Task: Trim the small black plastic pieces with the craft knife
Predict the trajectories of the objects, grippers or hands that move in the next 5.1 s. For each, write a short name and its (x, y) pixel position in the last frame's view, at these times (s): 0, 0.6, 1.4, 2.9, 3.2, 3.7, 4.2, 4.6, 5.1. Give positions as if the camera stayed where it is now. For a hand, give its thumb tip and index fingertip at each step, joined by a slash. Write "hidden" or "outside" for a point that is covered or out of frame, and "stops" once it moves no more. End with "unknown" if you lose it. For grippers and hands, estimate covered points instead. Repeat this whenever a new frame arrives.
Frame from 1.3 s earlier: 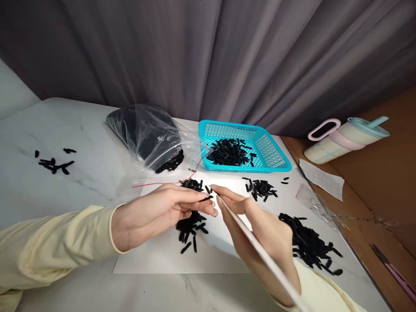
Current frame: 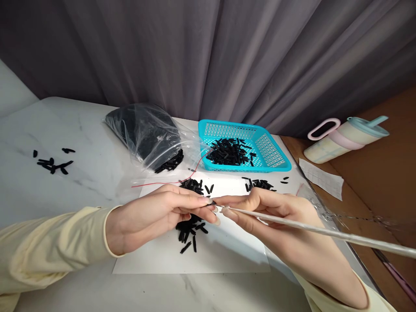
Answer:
white craft knife: (312, 229) (312, 229) (260, 254) (261, 253) (253, 239) (248, 233) stops
small black plastic piece: hidden hidden hidden hidden (213, 213) (221, 215) (227, 222) stops
left hand: (211, 198)/(217, 217) (212, 199)/(216, 220) (210, 194)/(215, 210) (222, 167)/(235, 163) (214, 211)/(216, 209) (216, 214)/(216, 215) (223, 226)/(226, 222) (219, 221)/(228, 223) (217, 223)/(230, 223)
right hand: (229, 209)/(242, 229) (230, 208)/(243, 229) (231, 216)/(216, 219) (256, 220)/(238, 204) (249, 215)/(236, 201) (237, 223)/(228, 211) (236, 229)/(228, 226) (235, 229)/(228, 228) (238, 230)/(231, 230)

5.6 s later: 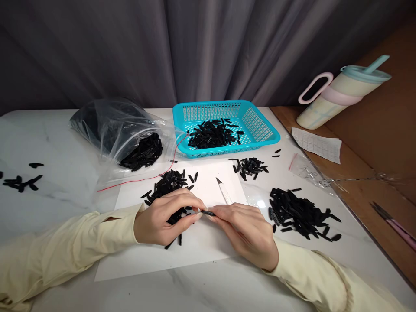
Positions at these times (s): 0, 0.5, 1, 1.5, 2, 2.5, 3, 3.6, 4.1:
small black plastic piece: (208, 212) (240, 196) (218, 221) hidden hidden hidden hidden hidden hidden
left hand: (196, 215)/(208, 209) (193, 205)/(204, 201) (201, 220)/(210, 204) (187, 219)/(180, 210) (189, 207)/(188, 211) (188, 204)/(190, 211) (190, 207)/(192, 213) stops
right hand: (215, 216)/(209, 217) (243, 198)/(247, 206) (226, 222)/(231, 234) (305, 199)/(332, 210) (189, 218)/(193, 209) (197, 206)/(195, 211) (201, 202)/(203, 211) stops

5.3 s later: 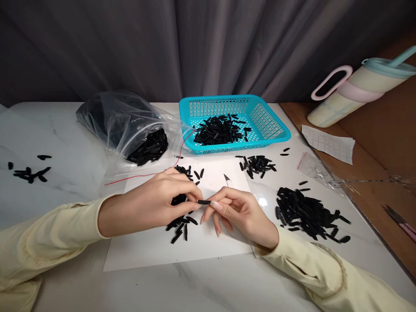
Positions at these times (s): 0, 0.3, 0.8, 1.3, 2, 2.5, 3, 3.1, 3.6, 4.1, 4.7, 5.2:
left hand: (197, 203)/(198, 207) (197, 204)/(199, 207) (197, 203)/(198, 208) (197, 203)/(198, 209) (198, 203)/(198, 209) (196, 225)/(199, 213) (189, 211)/(188, 220) (188, 211)/(188, 219) (201, 209)/(202, 206) (200, 206)/(206, 192) (202, 202)/(209, 189) (200, 199)/(208, 188)
right hand: (212, 200)/(212, 208) (212, 201)/(212, 209) (212, 202)/(212, 209) (212, 201)/(212, 209) (209, 202)/(211, 210) (311, 195)/(322, 207) unknown

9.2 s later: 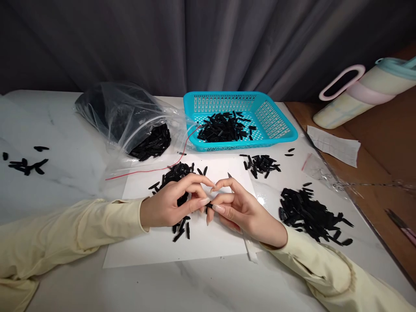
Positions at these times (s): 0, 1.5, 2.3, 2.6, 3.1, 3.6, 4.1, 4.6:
small black plastic piece: (209, 205) (209, 217) (215, 208) (207, 208) (209, 208) (206, 211) stops
left hand: (205, 200)/(213, 189) (201, 196)/(205, 194) (199, 218)/(199, 205) (203, 212)/(201, 208) (199, 205)/(199, 213) (197, 206)/(199, 216) stops
right hand: (215, 202)/(215, 194) (214, 205)/(213, 211) (216, 201)/(212, 205) (215, 206)/(211, 211) (216, 208)/(215, 212) (212, 209)/(215, 216) (215, 206)/(217, 217) (215, 207)/(217, 218)

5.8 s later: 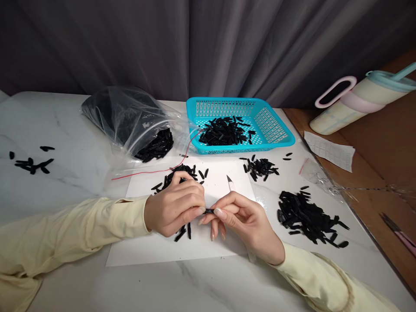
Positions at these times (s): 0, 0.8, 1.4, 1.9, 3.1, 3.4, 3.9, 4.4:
left hand: (199, 207)/(202, 215) (199, 205)/(201, 215) (199, 207)/(201, 216) (199, 210)/(201, 217) (200, 208)/(210, 209) (199, 209)/(211, 209) (202, 210)/(217, 203) (202, 204)/(219, 196)
right hand: (217, 209)/(218, 215) (216, 208)/(218, 219) (215, 207)/(217, 219) (214, 210)/(215, 218) (214, 216)/(218, 208) (213, 216)/(219, 208) (219, 214)/(217, 209) (226, 208)/(218, 203)

